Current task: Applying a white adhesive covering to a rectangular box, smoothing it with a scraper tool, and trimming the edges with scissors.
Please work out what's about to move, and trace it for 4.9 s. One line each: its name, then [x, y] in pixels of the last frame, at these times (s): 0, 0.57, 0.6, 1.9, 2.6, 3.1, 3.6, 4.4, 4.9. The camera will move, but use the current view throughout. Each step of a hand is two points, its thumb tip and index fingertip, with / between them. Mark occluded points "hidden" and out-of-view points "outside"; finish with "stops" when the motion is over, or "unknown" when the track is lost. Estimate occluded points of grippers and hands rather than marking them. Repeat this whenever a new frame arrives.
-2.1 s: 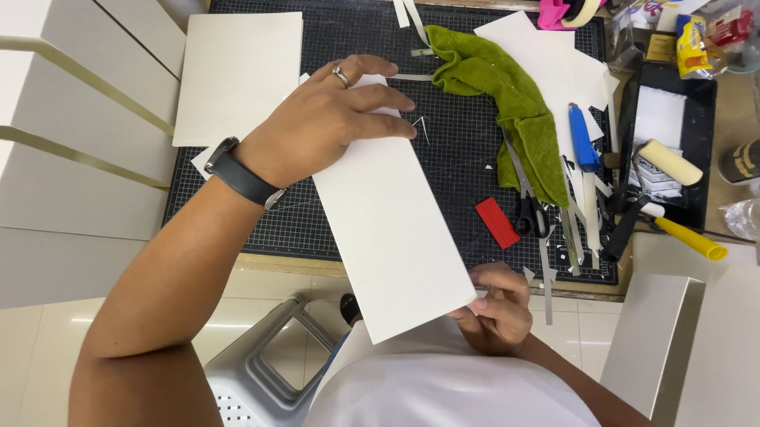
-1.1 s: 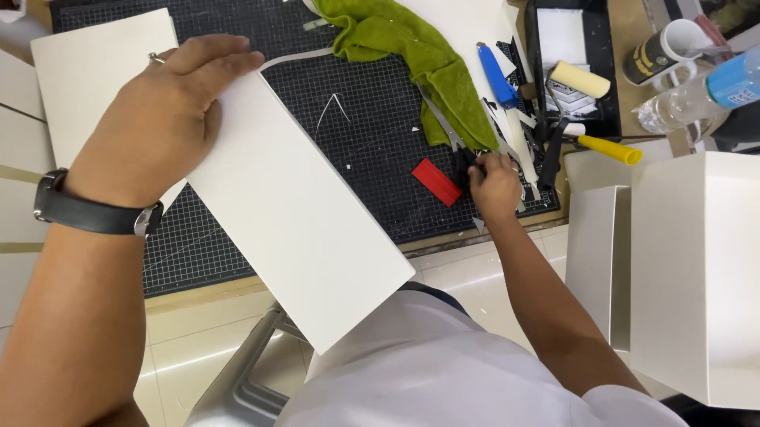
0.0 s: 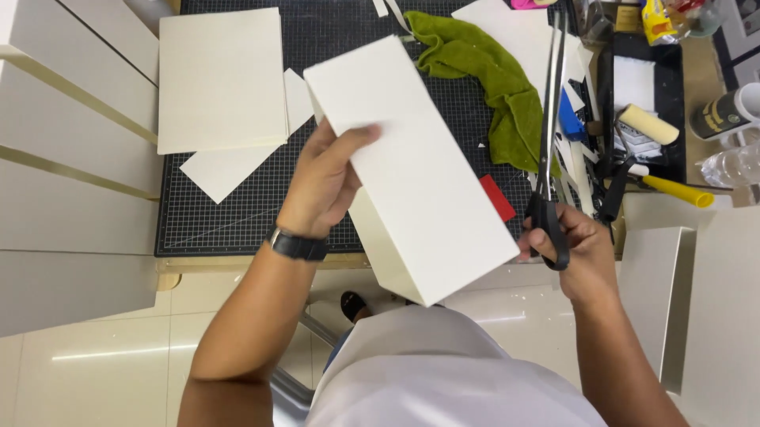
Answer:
white rectangular box: [406, 172] [390, 136] [387, 141] [364, 155] [361, 159] [360, 157] [353, 158] [392, 164] [390, 166]
black-handled scissors: [546, 178] [480, 194] [478, 194] [447, 195] [449, 208] [449, 204] [432, 190] [567, 115] [526, 91]
left hand: [371, 121]/[358, 96] [398, 162]/[397, 150] [394, 166]/[395, 154] [368, 199]/[370, 184] [367, 207]/[368, 191] [366, 206]/[366, 190] [361, 207]/[360, 190] [390, 221]/[388, 212] [388, 224]/[385, 217]
right hand: [524, 232]/[528, 222] [463, 279]/[498, 242] [461, 276]/[496, 240] [441, 257]/[475, 247] [444, 263]/[473, 262] [439, 258]/[471, 257] [422, 254]/[462, 244] [452, 171]/[482, 145] [460, 158]/[475, 130]

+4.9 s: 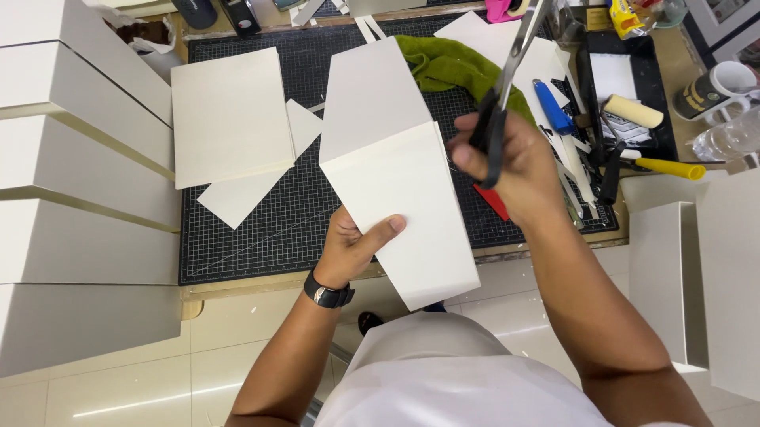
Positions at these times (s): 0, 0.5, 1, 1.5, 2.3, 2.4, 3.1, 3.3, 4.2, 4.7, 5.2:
white rectangular box: [393, 168] [367, 167] [357, 169] [354, 167] [353, 167] [353, 169] [353, 172] [352, 171] [374, 179] [399, 170] [399, 168]
black-handled scissors: [505, 83] [457, 219] [444, 214] [440, 207] [438, 208] [438, 208] [434, 208] [432, 205] [543, 163] [564, 153] [564, 153]
red plastic scraper: [492, 199] [492, 199] [492, 199] [492, 199] [492, 199] [492, 199] [492, 199] [492, 199] [492, 199] [508, 182] [509, 114]
left hand: [398, 222]/[394, 215] [368, 209]/[364, 196] [361, 215]/[355, 198] [359, 213]/[352, 197] [356, 213]/[349, 194] [357, 213]/[350, 194] [360, 218]/[354, 199] [358, 218]/[352, 200] [357, 165]/[347, 140] [399, 117]/[383, 86] [397, 112]/[406, 79]
right hand: [456, 150]/[466, 125] [462, 283]/[481, 249] [452, 271]/[471, 244] [444, 262]/[467, 239] [443, 259]/[468, 244] [444, 259]/[469, 244] [435, 256]/[465, 242] [435, 254]/[465, 243] [548, 196]/[559, 191] [498, 194]/[509, 183] [478, 154]/[484, 128]

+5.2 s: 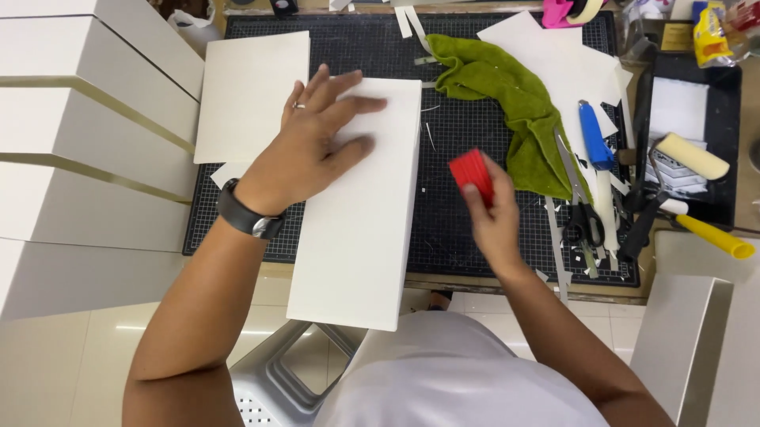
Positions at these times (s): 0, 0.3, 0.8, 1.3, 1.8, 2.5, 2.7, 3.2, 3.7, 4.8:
red plastic scraper: [471, 176] [454, 138] [453, 69] [439, 74] [434, 81] [445, 60] [458, 89] [433, 84] [409, 175] [404, 175]
left hand: [365, 145]/[381, 111] [389, 126]/[393, 101] [379, 126]/[397, 91] [378, 125]/[395, 91] [372, 126]/[390, 91] [373, 132]/[391, 97] [373, 129]/[391, 96] [367, 132]/[382, 97] stops
right hand: [471, 190]/[485, 161] [442, 165]/[459, 130] [429, 103]/[442, 68] [421, 111]/[431, 71] [416, 120]/[424, 81] [429, 83]/[441, 45] [433, 107]/[444, 70] [415, 114]/[425, 78] [405, 182]/[404, 153] [406, 182]/[407, 147]

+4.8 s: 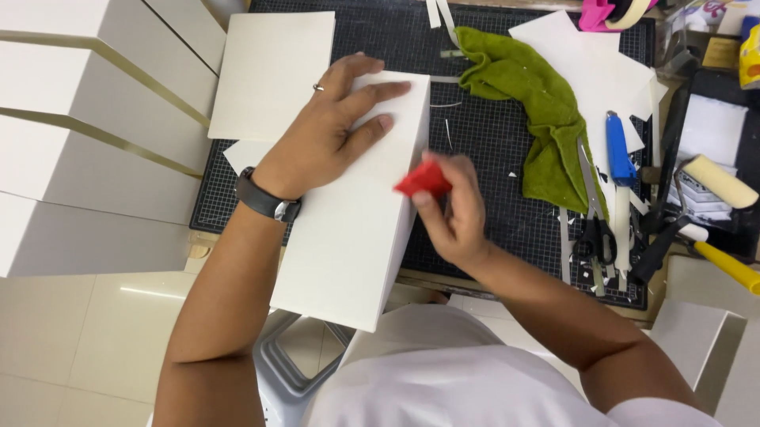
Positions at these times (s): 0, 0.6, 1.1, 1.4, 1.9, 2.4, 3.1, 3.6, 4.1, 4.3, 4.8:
white rectangular box: [356, 202] [364, 203] [367, 205] [371, 204] [373, 202] [372, 201] [358, 194] [358, 196] [358, 198] [317, 204] [348, 180]
red plastic scraper: [424, 179] [462, 152] [440, 186] [457, 183] [452, 124] [446, 132] [425, 213] [415, 301] [448, 269] [424, 270] [450, 240]
left hand: [386, 122]/[405, 87] [396, 121]/[414, 82] [391, 120]/[408, 89] [393, 119]/[404, 86] [389, 117]/[396, 85] [392, 116]/[399, 84] [390, 121]/[390, 90] unknown
right hand: [421, 179]/[425, 143] [481, 107]/[461, 101] [442, 153]/[434, 125] [449, 184]/[451, 135] [444, 139]/[459, 89] [443, 130]/[461, 101] [413, 229]/[425, 200] [408, 295]/[421, 278] [443, 274]/[460, 254] [423, 269]/[436, 251] [451, 236]/[461, 223]

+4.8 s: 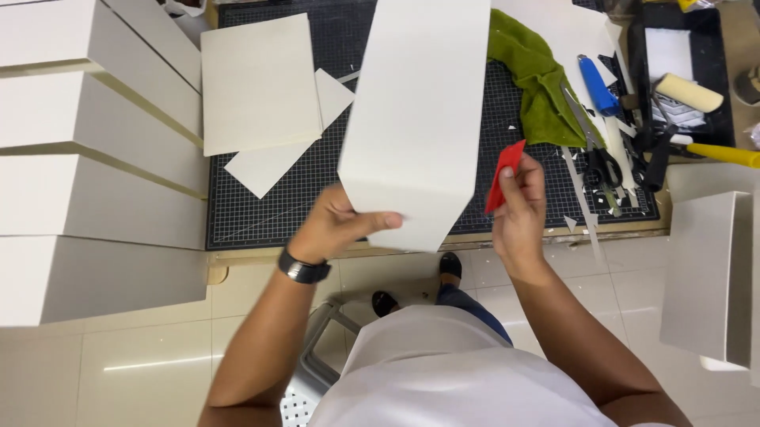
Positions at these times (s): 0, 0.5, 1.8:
white rectangular box: [413, 125] [434, 128] [437, 139]
red plastic scraper: [505, 173] [489, 184] [507, 156]
left hand: [402, 225]/[402, 208] [379, 220]/[405, 171] [405, 274]/[410, 208]
right hand: [506, 168]/[511, 154] [488, 191]/[493, 171] [502, 156]/[513, 136]

